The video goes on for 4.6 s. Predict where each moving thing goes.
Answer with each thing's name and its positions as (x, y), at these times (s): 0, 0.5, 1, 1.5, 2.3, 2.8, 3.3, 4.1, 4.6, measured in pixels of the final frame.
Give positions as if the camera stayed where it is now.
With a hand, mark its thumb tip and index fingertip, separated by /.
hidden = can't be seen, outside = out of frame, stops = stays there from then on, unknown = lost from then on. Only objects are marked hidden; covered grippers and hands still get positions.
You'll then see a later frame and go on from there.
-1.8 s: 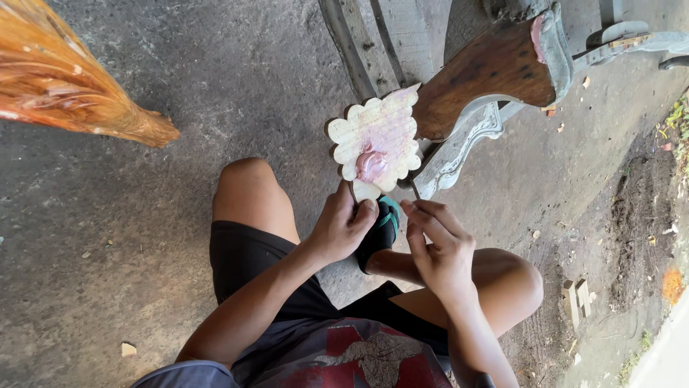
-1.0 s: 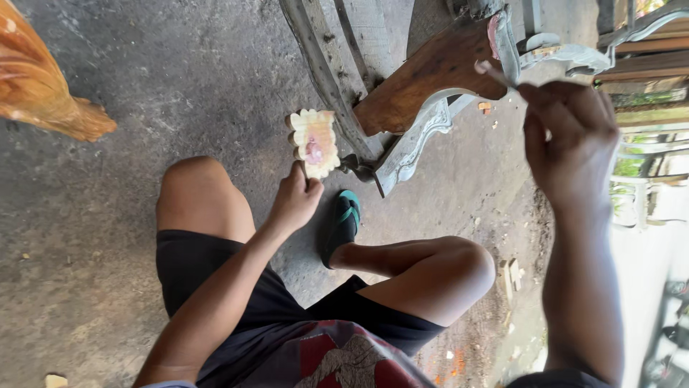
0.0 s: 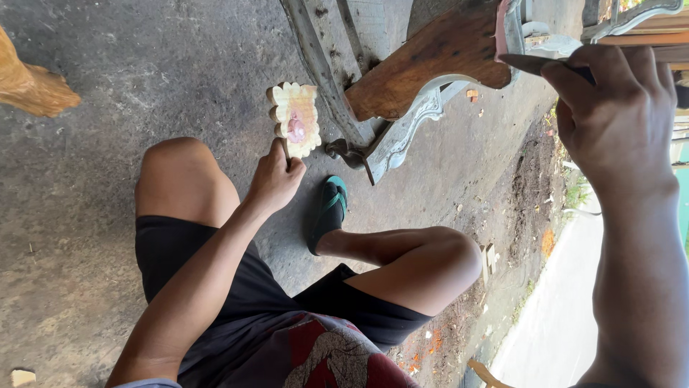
scalloped wooden palette with pink putty: (295, 119) (295, 118) (295, 113) (297, 115) (302, 114) (298, 111) (295, 104) stops
black-handled knife: (554, 68) (537, 44) (569, 98) (553, 111) (551, 92) (531, 122) (504, 133) (470, 120) (487, 121)
left hand: (297, 159)/(289, 149) (297, 158)/(289, 150) (296, 156)/(290, 148) (296, 157)/(291, 146) (300, 154)/(294, 141) (298, 152)/(295, 137) (293, 148)/(296, 134) stops
right hand: (583, 90)/(560, 82) (570, 76)/(547, 68) (577, 122)/(566, 107) (562, 132)/(553, 121) (564, 122)/(554, 101) (541, 151)/(535, 129) (496, 160)/(508, 137) (457, 140)/(474, 123) (476, 147)/(494, 125)

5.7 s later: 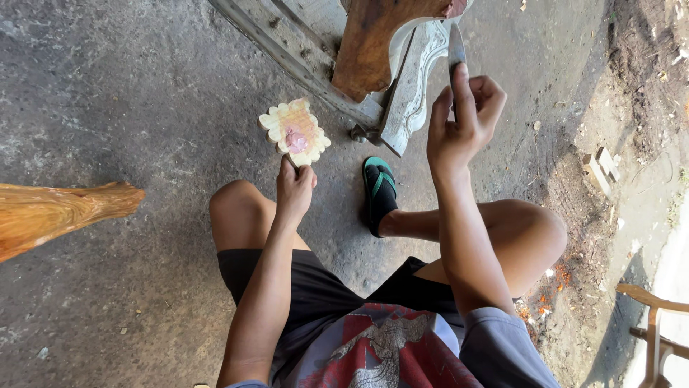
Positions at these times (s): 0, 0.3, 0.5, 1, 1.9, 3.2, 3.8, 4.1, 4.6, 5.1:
scalloped wooden palette with pink putty: (295, 131) (296, 129) (296, 130) (314, 132) (401, 137) (240, 65) (225, 42) (249, 37) stops
black-handled knife: (458, 59) (435, 44) (450, 54) (461, 189) (436, 183) (457, 63) (474, 41) (456, 27) (479, 25) (451, 34)
left hand: (306, 166)/(306, 154) (306, 166)/(307, 151) (305, 166)/(306, 151) (332, 166)/(335, 157) (417, 194)/(402, 164) (281, 130)/(269, 108) (268, 107)/(256, 88) (287, 102)/(276, 79) stops
right hand: (452, 85)/(462, 60) (431, 74)/(438, 49) (445, 80)/(454, 57) (464, 196)/(468, 180) (448, 196)/(449, 181) (462, 76)/(470, 61) (461, 71)/(478, 42) (442, 58)/(457, 30) (470, 61)/(484, 31) (453, 71)/(458, 40)

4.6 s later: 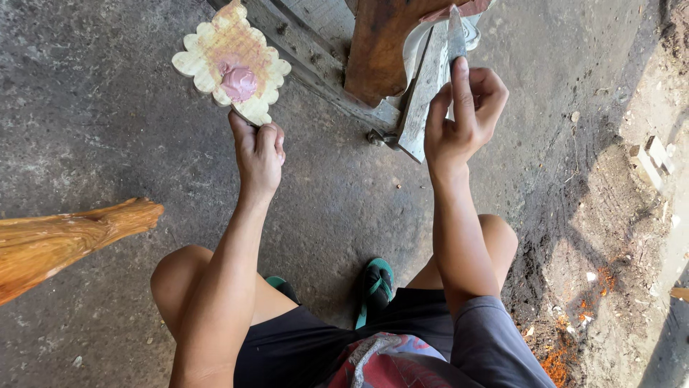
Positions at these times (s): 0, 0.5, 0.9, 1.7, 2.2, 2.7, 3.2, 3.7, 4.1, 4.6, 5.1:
scalloped wooden palette with pink putty: (231, 64) (229, 66) (228, 68) (224, 75) (228, 80) (234, 86) (237, 91) (241, 99) (242, 100) (239, 104) (244, 109)
black-handled knife: (458, 53) (430, 60) (431, 59) (435, 75) (431, 69) (436, 74) (440, 81) (443, 80) (443, 84) (446, 97) (444, 86)
left hand: (270, 127)/(258, 102) (267, 127)/(257, 104) (265, 127)/(255, 103) (263, 131)/(248, 102) (263, 132)/(248, 101) (262, 134)/(247, 105) stops
right hand: (451, 88)/(460, 62) (435, 97)/(434, 68) (436, 80)/(430, 61) (452, 90)/(438, 69) (451, 92)/(433, 69) (457, 100)/(438, 79) (457, 95)/(434, 78) (461, 91)/(439, 78) (462, 100)/(441, 90) (462, 104)/(445, 94) (468, 96)/(441, 81)

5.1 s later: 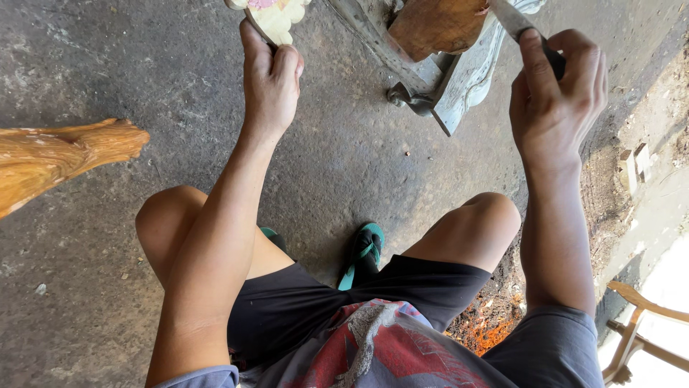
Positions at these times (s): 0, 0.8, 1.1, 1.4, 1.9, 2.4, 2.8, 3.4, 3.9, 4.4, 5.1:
scalloped wooden palette with pink putty: (269, 5) (272, 12) (276, 15) (279, 12) outside outside outside outside (276, 11) (276, 26) (280, 34)
black-handled knife: (527, 34) (531, 36) (519, 55) (518, 53) (360, 61) (336, 53) (331, 61) (428, 79) (499, 48) (506, 51) (529, 39)
left hand: (287, 49)/(268, 3) (285, 49)/(272, 8) (286, 51)/(276, 14) (292, 53)/(278, 8) (313, 69)/(301, 18) (313, 70)/(292, 13) (315, 78)/(297, 37) (318, 51)/(295, 3) (286, 44)/(277, 13) (286, 47)/(276, 10) (288, 46)/(285, 32)
right hand: (549, 55)/(530, 27) (553, 65)/(538, 40) (539, 76)/(522, 48) (535, 62)/(522, 44) (379, 93)/(373, 67) (357, 75)/(342, 48) (351, 73)/(337, 55) (441, 90)/(434, 76) (515, 68)/(507, 44) (521, 71)/(510, 48) (555, 73)/(532, 39)

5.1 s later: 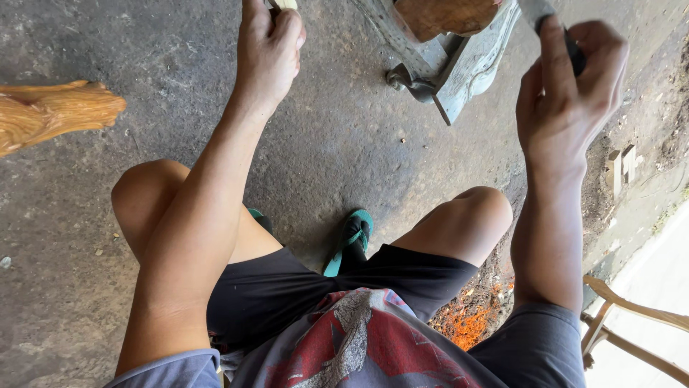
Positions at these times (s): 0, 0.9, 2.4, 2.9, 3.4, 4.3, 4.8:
scalloped wooden palette with pink putty: (283, 3) (284, 2) hidden hidden hidden outside outside
black-handled knife: (546, 20) (532, 51) (502, 75) (499, 65) (485, 70) (498, 123) (498, 124)
pale gray carved wooden frame: (476, 60) (476, 60) (476, 60) (476, 60) (476, 60) (476, 60) (600, 56)
left hand: (290, 17)/(289, 1) (289, 20)/outside (283, 19)/(283, 32) (285, 7)/(281, 43) (284, 8)/(281, 46) (288, 18)/outside (294, 15)/outside
right hand: (570, 59)/(551, 20) (551, 67)/(532, 38) (513, 90)/(506, 69) (510, 75)/(499, 58) (496, 92)/(489, 67) (474, 113)/(486, 116) (485, 107)/(475, 111)

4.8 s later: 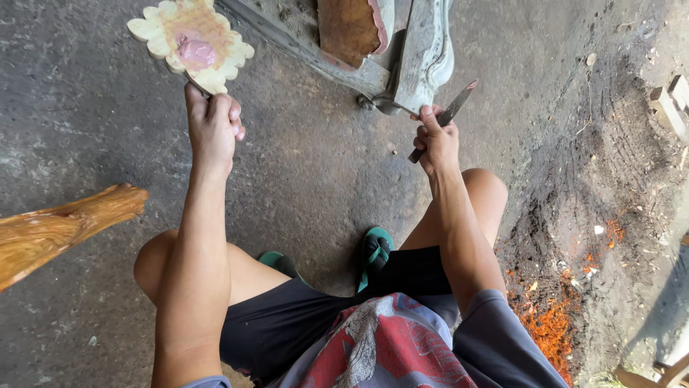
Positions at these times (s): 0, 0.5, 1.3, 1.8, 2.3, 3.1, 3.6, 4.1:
scalloped wooden palette with pink putty: (192, 40) (202, 42) (197, 48) (202, 53) (208, 58) (242, 59) (223, 63) (189, 63)
black-handled knife: (446, 117) (437, 110) (334, 149) (334, 136) (334, 123) (289, 109) (375, 88) (362, 117)
pale gray carved wooden frame: (424, 48) (430, 41) (358, 33) stops
left hand: (224, 99)/(216, 75) (231, 103)/(222, 78) (228, 105)/(214, 84) (147, 121)/(136, 105) (250, 111)/(244, 107) (276, 128)/(263, 100) (243, 119)/(228, 89) (215, 103)/(203, 78)
right hand: (427, 108)/(422, 114) (418, 99)/(413, 101) (347, 163)/(339, 146) (284, 171)/(249, 154) (354, 151)/(330, 121) (314, 123)/(296, 109) (395, 102)/(385, 89) (363, 127)/(364, 118)

